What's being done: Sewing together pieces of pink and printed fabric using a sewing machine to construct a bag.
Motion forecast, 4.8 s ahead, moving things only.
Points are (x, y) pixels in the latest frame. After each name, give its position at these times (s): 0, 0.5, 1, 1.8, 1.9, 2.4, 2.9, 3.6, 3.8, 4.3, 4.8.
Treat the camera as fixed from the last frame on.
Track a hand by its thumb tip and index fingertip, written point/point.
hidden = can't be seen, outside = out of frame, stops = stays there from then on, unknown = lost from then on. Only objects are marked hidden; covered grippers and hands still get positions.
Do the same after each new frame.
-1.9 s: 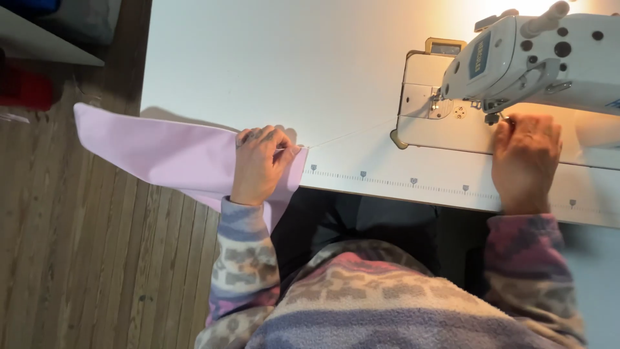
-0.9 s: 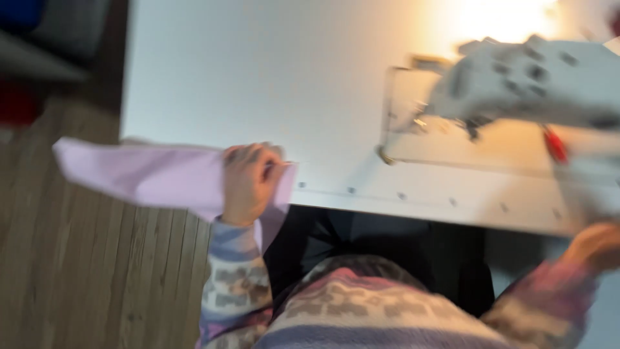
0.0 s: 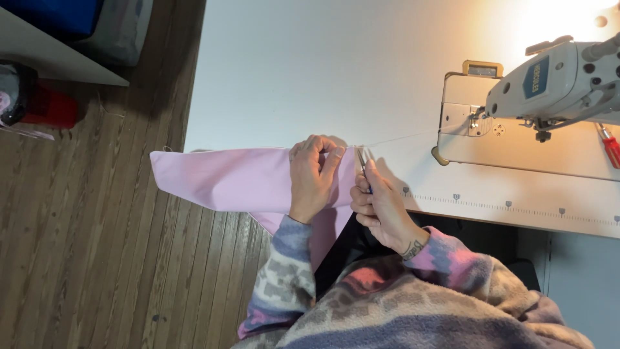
pink fabric bag with pale blue flap: (262, 184) (261, 185) (261, 193) (297, 211) (306, 225) (305, 206) (309, 208) (311, 204) stops
blue thread snips: (365, 165) (356, 159) (382, 184) (404, 185) (409, 186) (420, 176) (427, 180) stops
left hand: (343, 148)/(333, 155) (345, 151)/(334, 159) (337, 154)/(336, 162) (41, 288)/(65, 287) (43, 316)/(55, 304) (221, 167)/(179, 143) (172, 167)/(178, 169) (181, 161)/(187, 163) (167, 163)/(182, 166) (157, 162)/(174, 162) (176, 164)/(191, 164)
right hand: (370, 163)/(365, 189) (363, 152)/(359, 179) (357, 186)/(374, 171) (382, 192)/(403, 200) (387, 194)/(406, 202) (398, 188)/(408, 187) (405, 188)/(413, 189) stops

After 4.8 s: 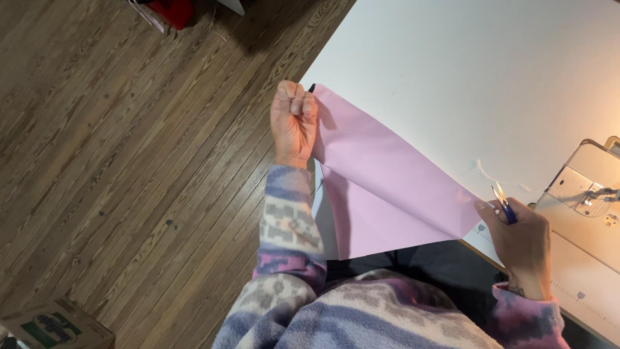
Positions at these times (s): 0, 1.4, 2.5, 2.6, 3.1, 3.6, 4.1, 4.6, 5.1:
pink fabric bag with pale blue flap: (386, 182) (369, 182) (385, 189) (387, 189) (384, 188) (378, 190) (422, 175) (450, 141) (468, 160)
blue thread snips: (505, 206) (406, 113) (399, 148) (399, 148) (403, 146) (414, 163) (503, 198) (526, 188) (529, 197)
left hand: (279, 88)/(291, 95) (269, 103)/(284, 114) (363, 121)/(362, 117) (365, 118)/(364, 113) (331, 97)/(335, 97) (377, 93)/(372, 93) (538, 127)/(529, 123) outside (558, 133)/(588, 114)
right hand: (480, 205)/(488, 213) (389, 112)/(409, 118) (392, 148)/(396, 139) (393, 148)/(395, 139) (395, 145)/(402, 140) (400, 158)/(407, 168) (495, 187)/(484, 192) (521, 179)/(516, 185) (525, 190)/(524, 188)

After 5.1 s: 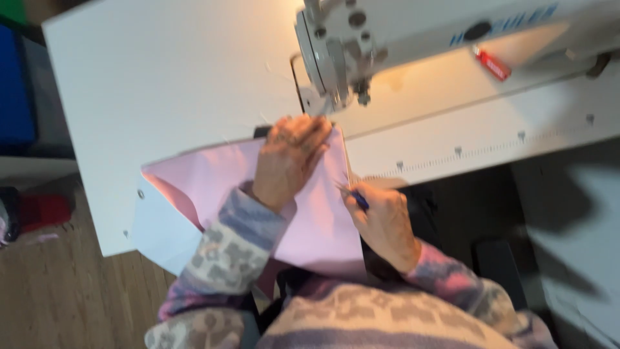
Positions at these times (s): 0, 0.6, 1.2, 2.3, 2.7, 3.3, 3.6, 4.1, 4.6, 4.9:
pink fabric bag with pale blue flap: (283, 215) (271, 212) (275, 205) (286, 187) (284, 187) (283, 184) (286, 188) (285, 187) (288, 185) (286, 181)
blue thread snips: (356, 197) (355, 198) (359, 176) (332, 141) (334, 138) (337, 136) (340, 135) (340, 135) (343, 130) (341, 137)
left hand: (325, 143)/(327, 119) (315, 141)/(308, 125) (328, 117)/(314, 116) (334, 85)/(329, 80) (336, 88)/(333, 79) (332, 86)/(322, 90) stops
right hand: (347, 196)/(349, 192) (340, 201)/(352, 200) (348, 179)/(362, 170) (336, 144)/(344, 107) (336, 139)/(345, 103) (335, 141)/(343, 103) (339, 142)/(343, 104) (341, 141)/(341, 105) (340, 137)/(344, 101) (337, 142)/(340, 114)

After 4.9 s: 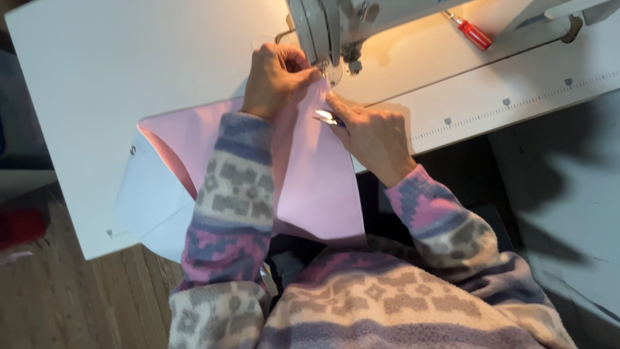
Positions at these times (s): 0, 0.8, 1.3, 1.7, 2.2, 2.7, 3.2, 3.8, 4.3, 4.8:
pink fabric bag with pale blue flap: (279, 170) (279, 150) (280, 144) (282, 137) stops
blue thread snips: (331, 119) (382, 107) (529, 74) (543, 65) stops
left hand: (316, 71)/(305, 74) (319, 72)/(314, 70) (322, 71)/(318, 66) (327, 67)/(321, 62) (327, 65)/(321, 60) (327, 68)/(322, 62) stops
right hand: (328, 124)/(328, 94) (378, 104)/(388, 107) (535, 69)/(532, 48) (545, 64)/(549, 42) (549, 62)/(547, 42) stops

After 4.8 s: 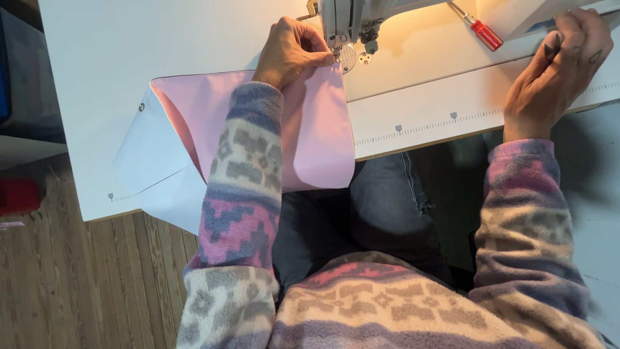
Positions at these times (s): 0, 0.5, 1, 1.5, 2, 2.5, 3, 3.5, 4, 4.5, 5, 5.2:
pink fabric bag with pale blue flap: (287, 130) (287, 130) (287, 129) (288, 129) (289, 129) (291, 135) (294, 143) (281, 149) (272, 155) stops
blue thread snips: (551, 47) (551, 44) (551, 41) (550, 39) (552, 40) (544, 56) (534, 77) (430, 156) (351, 217) (350, 221) stops
left hand: (329, 60)/(323, 53) (329, 60)/(323, 53) (328, 59)/(322, 52) (328, 58)/(322, 52) (328, 58)/(322, 53) (326, 57)/(319, 53) (327, 61)/(323, 54) (312, 89)/(312, 59) (315, 84)/(323, 59) (311, 78)/(322, 57) stops
right hand: (557, 44)/(555, 21) (553, 41)/(553, 19) (553, 40)/(552, 20) (551, 38)/(551, 20) (553, 38)/(554, 14) (547, 49)/(545, 29) (537, 75)/(535, 57) (394, 179)/(392, 173) (337, 213)/(320, 215) (336, 218)/(317, 217) (335, 218)/(314, 218) (332, 220)/(312, 217)

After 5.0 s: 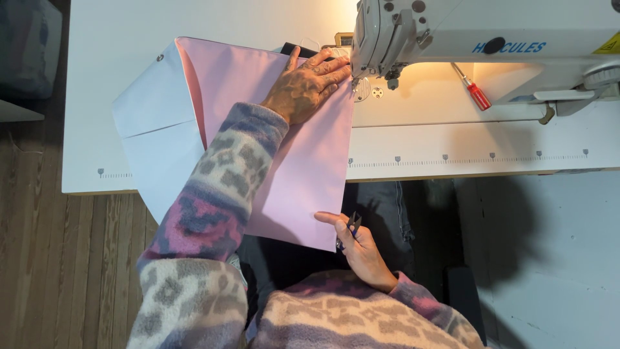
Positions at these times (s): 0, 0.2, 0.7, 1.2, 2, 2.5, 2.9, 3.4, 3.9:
pink fabric bag with pale blue flap: (286, 148) (285, 151) (289, 163) (301, 164) (304, 161) (301, 170) (301, 182) (293, 174) (286, 151)
blue thread snips: (352, 228) (349, 229) (378, 236) (384, 247) (391, 246) (416, 230) (417, 236) (391, 246) (347, 246)
left hand: (337, 84)/(349, 70) (336, 87)/(348, 70) (332, 81)/(341, 62) (335, 78)/(335, 47) (338, 75)/(341, 48) (324, 74)/(322, 47) (319, 89)/(315, 63) (317, 87)/(318, 64) (325, 79)/(331, 57)
right hand: (339, 223)/(317, 219) (337, 224)/(315, 218) (364, 230)/(343, 224) (377, 238)/(363, 257) (379, 237)/(356, 239) (404, 224)/(380, 228) (405, 230)/(381, 235) (381, 244)/(358, 245) (337, 243)/(316, 239)

